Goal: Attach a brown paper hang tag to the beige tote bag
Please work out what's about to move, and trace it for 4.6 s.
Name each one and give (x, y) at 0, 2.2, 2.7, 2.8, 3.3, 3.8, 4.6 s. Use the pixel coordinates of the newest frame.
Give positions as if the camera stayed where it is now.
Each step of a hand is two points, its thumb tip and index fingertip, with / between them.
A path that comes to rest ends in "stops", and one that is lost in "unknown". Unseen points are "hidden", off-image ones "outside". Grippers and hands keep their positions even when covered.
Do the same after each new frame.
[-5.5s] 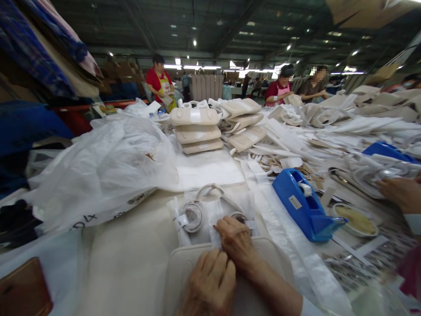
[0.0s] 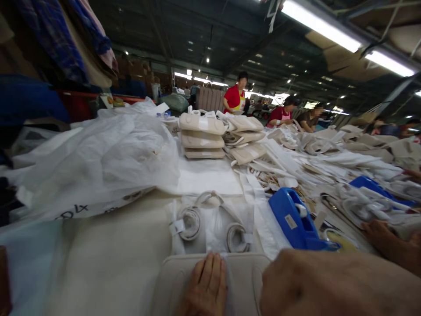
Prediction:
strip of clear tape: hidden (323, 239) (330, 275) (331, 276) (319, 278) (216, 242) (212, 232)
right hand: (255, 274)/(254, 286) (318, 223)/(322, 233) (346, 271)/(338, 278) (343, 268)/(338, 276) (330, 289)/(333, 305) (221, 232)/(224, 235) (231, 267)/(210, 252)

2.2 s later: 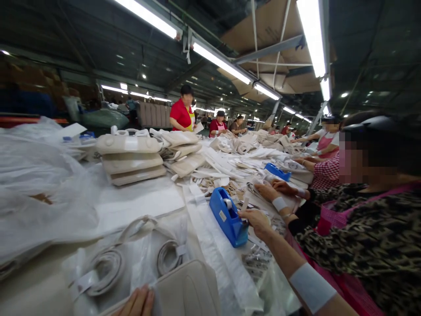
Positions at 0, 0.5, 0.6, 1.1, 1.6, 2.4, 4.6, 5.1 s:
beige tote bag with wrapped handles: (155, 290) (155, 290) (155, 290) (155, 290) (155, 290) (155, 290) (146, 256) (149, 271)
strip of clear tape: (242, 219) (248, 246) (249, 246) (227, 255) (143, 272) (136, 263) hidden (148, 267)
right hand: (235, 208)/(239, 216) (250, 238)/(250, 245) (250, 237)/(251, 243) (228, 260)/(233, 271) (151, 256)/(154, 258) (159, 289)/(131, 288) (107, 233)/(100, 233) (63, 171)/(80, 148)

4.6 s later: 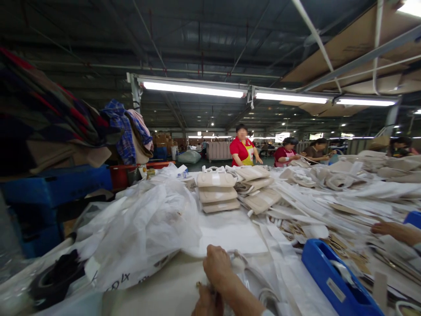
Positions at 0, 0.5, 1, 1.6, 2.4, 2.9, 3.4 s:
beige tote bag with wrapped handles: (240, 300) outside outside outside outside outside (239, 293)
right hand: (213, 258)/(207, 255) (206, 205)/(210, 190) unknown

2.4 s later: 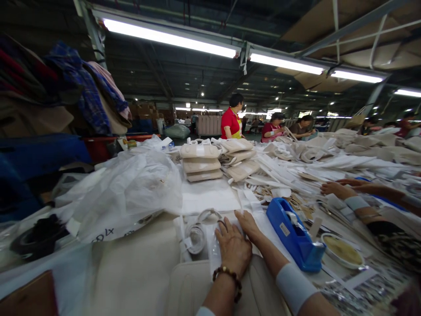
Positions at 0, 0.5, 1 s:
beige tote bag with wrapped handles: (217, 270) (219, 267) (214, 237)
left hand: (244, 239)/(233, 225) (174, 231)/(170, 228) (211, 213)/(219, 207)
right hand: (232, 209)/(234, 215) (227, 210)/(224, 211) (214, 209)/(210, 211)

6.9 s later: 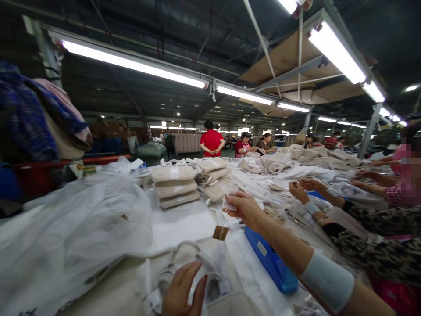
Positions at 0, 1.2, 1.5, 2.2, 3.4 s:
brown paper hang tag: (220, 233) (208, 290) (206, 290) (214, 292) (216, 302)
left hand: (203, 277)/(201, 259) (200, 266)/(199, 278) (202, 267)/(201, 279) (192, 270)/(194, 271) (205, 293)/(197, 307)
right hand: (223, 197)/(226, 197) (211, 242)/(211, 242) (207, 256)/(207, 266) (218, 255)/(217, 266) (232, 262)/(224, 266)

